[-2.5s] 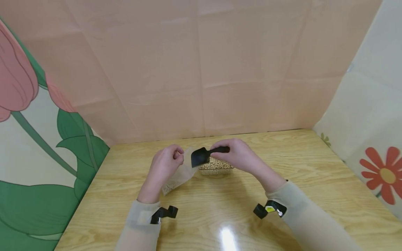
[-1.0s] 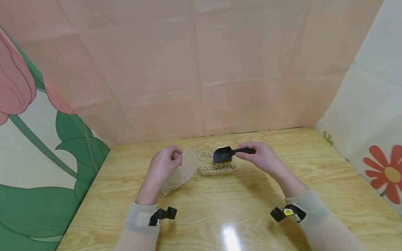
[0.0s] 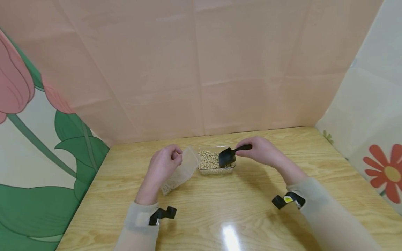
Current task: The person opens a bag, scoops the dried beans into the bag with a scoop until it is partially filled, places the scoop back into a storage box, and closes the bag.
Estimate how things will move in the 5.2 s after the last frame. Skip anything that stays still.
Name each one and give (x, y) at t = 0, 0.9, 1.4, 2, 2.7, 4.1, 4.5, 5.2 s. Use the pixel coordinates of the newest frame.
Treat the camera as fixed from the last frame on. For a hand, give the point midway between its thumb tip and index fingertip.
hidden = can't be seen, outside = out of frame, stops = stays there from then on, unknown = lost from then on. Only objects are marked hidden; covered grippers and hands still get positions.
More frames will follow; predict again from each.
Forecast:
black plastic scoop: (232, 154) (225, 158) (223, 160) (222, 160) (222, 158) (217, 150) (210, 152) (206, 153)
right hand: (243, 152) (235, 157) (234, 159) (233, 160) (236, 158) (233, 150) (225, 152) (219, 152)

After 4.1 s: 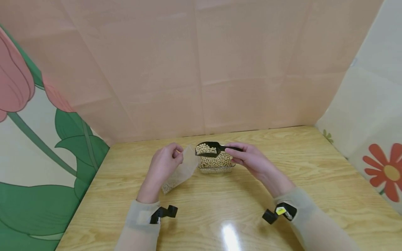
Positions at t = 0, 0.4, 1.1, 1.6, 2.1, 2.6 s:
black plastic scoop: (217, 149) (210, 151) (206, 152) (203, 154) (201, 155) hidden
right hand: (232, 149) (225, 151) (219, 151) (216, 152) (211, 155) unknown

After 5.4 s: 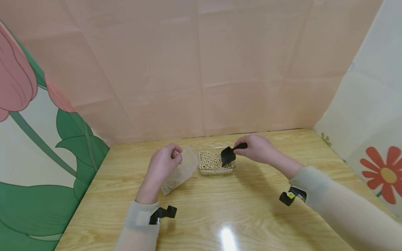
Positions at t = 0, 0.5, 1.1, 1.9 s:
black plastic scoop: (232, 152) (229, 154) (225, 158) (223, 159)
right hand: (242, 150) (239, 153) (236, 157) (233, 158)

